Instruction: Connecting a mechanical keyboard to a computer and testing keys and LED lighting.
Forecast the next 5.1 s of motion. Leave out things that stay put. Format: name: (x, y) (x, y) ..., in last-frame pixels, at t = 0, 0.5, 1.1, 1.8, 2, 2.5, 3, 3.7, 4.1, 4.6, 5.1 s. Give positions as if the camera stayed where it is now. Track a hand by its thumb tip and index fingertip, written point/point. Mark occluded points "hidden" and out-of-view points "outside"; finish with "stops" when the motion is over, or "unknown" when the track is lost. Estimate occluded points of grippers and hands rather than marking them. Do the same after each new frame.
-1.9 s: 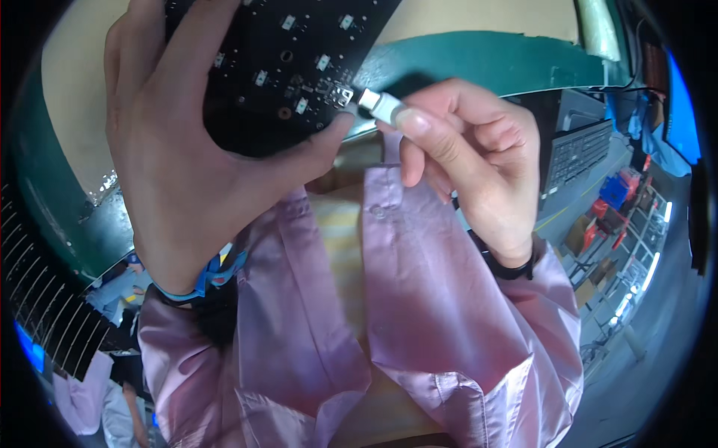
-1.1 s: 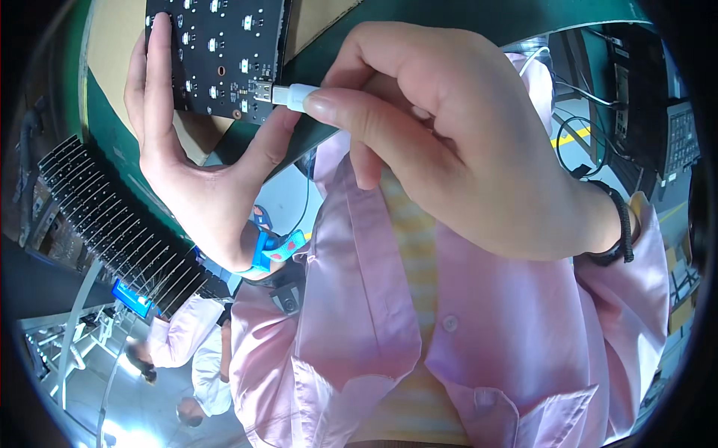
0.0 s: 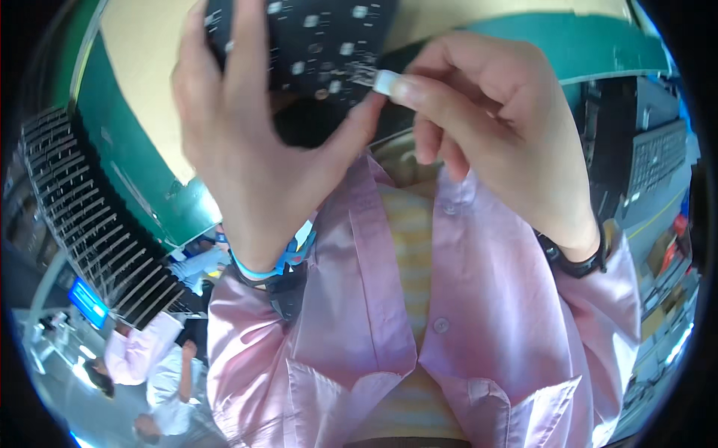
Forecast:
RGB mechanical keyboard without keycaps: (305, 34) outside hidden hidden hidden hidden outside outside stops
left hand: (353, 97)/outside (264, 50)/outside unknown
right hand: (402, 101)/(407, 101) (302, 92)/outside unknown

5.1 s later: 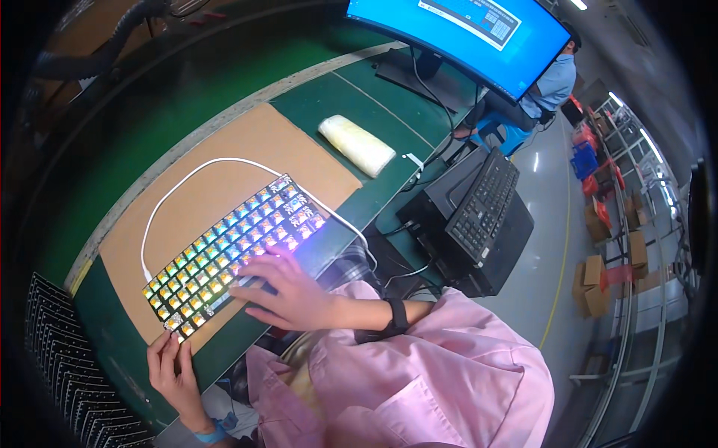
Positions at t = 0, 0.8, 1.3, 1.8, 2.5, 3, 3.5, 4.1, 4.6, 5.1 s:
pale yellow wrapped foam block: (357, 146) (357, 146) (351, 126) (329, 170) (318, 159) (312, 183) (344, 150) (299, 187) (350, 139) (350, 139)
left hand: (185, 346)/(175, 337) (199, 341)/(143, 295) (214, 332)/(149, 281) (215, 336)/(143, 289) (212, 334)/(139, 288) (211, 336)/(142, 289) (199, 342)/(137, 283) (190, 347)/(133, 286) stops
right hand: (250, 310)/(235, 289) (295, 224)/(301, 184) (333, 135)/(338, 102) (328, 195)/(323, 162) (315, 180)/(320, 146) (315, 196)/(311, 167) (334, 172)/(328, 142) (315, 202)/(301, 174) (303, 171)/(307, 118) (275, 247)/(262, 161)

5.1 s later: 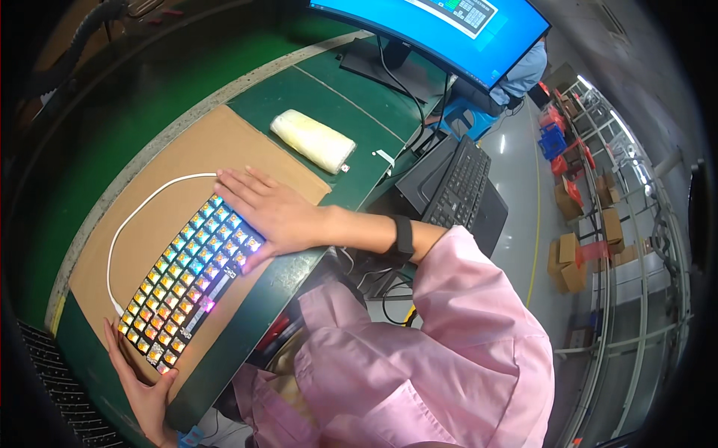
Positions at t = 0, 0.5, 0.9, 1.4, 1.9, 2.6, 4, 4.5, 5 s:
left hand: (172, 377)/(109, 322) (171, 373)/(109, 324) (175, 370)/(106, 320) (163, 379)/(106, 325) (170, 374)/(108, 324) (170, 374)/(110, 322) (170, 372)/(108, 321) (158, 364)/(101, 318) (276, 323)/(261, 271)
right hand: (244, 264)/(222, 172) (263, 281)/(230, 201) (232, 277)/(196, 199) (273, 292)/(259, 218) (273, 295)/(248, 224) (217, 247)/(207, 178) (214, 330)/(166, 255) (214, 254)/(194, 174) (242, 219)/(222, 183)

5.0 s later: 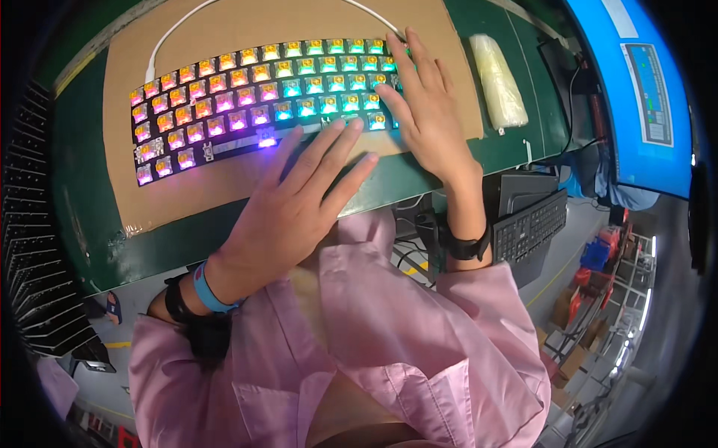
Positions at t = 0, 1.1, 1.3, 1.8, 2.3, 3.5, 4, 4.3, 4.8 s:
left hand: (330, 216)/(370, 155) (352, 222)/(390, 169) (349, 212)/(386, 156) (355, 219)/(394, 159) (401, 203)/(434, 156) (408, 188)/(430, 155) stops
right hand: (384, 88)/(394, 39) (436, 54)/(421, 19) (428, 91)/(447, 47) (416, 120)/(425, 45) (423, 92)/(448, 27) (429, 102)/(433, 60) (421, 112)/(426, 57) (418, 115)/(428, 55) (439, 110)/(428, 65)

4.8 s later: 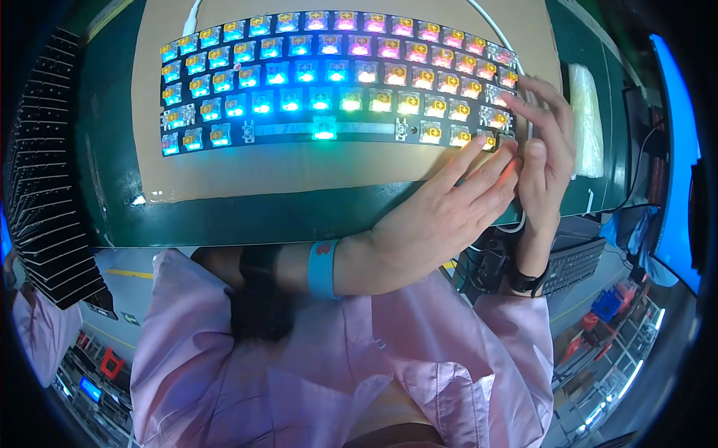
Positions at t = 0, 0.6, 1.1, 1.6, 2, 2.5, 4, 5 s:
left hand: (471, 214)/(501, 179) (468, 218)/(498, 185) (473, 216)/(502, 182) (469, 218)/(498, 184) (470, 215)/(500, 181) (469, 220)/(502, 185) (487, 246)/(515, 221) (470, 221)/(489, 195)
right hand: (531, 147)/(526, 86) (518, 136)/(508, 101) (524, 132)/(514, 96) (520, 137)/(522, 95) (521, 127)/(531, 76) (534, 110)/(539, 61) (555, 111)/(531, 92) (531, 106)/(522, 80)

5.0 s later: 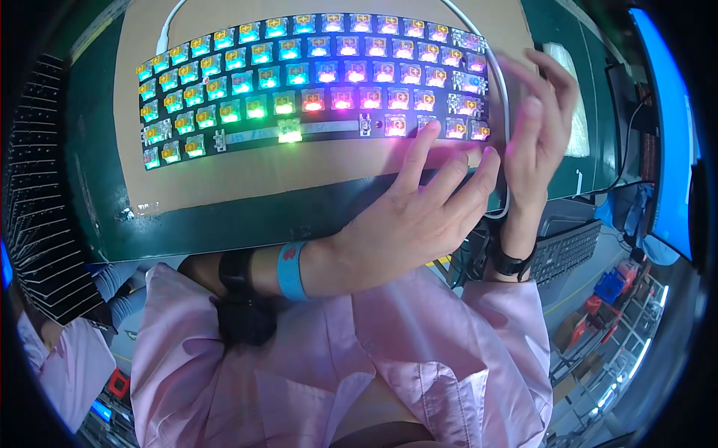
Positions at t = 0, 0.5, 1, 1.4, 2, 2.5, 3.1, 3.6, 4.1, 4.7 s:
left hand: (452, 211)/(470, 183) (450, 209)/(471, 181) (452, 202)/(466, 168) stops
right hand: (503, 88)/(491, 63) (501, 91)/(490, 59) (506, 91)/(489, 65) (488, 102)/(478, 81) (497, 105)/(494, 81) (480, 108)/(473, 81) (493, 126)/(498, 102) (480, 107)/(485, 65) (477, 86)/(481, 44) (509, 77)/(496, 44)

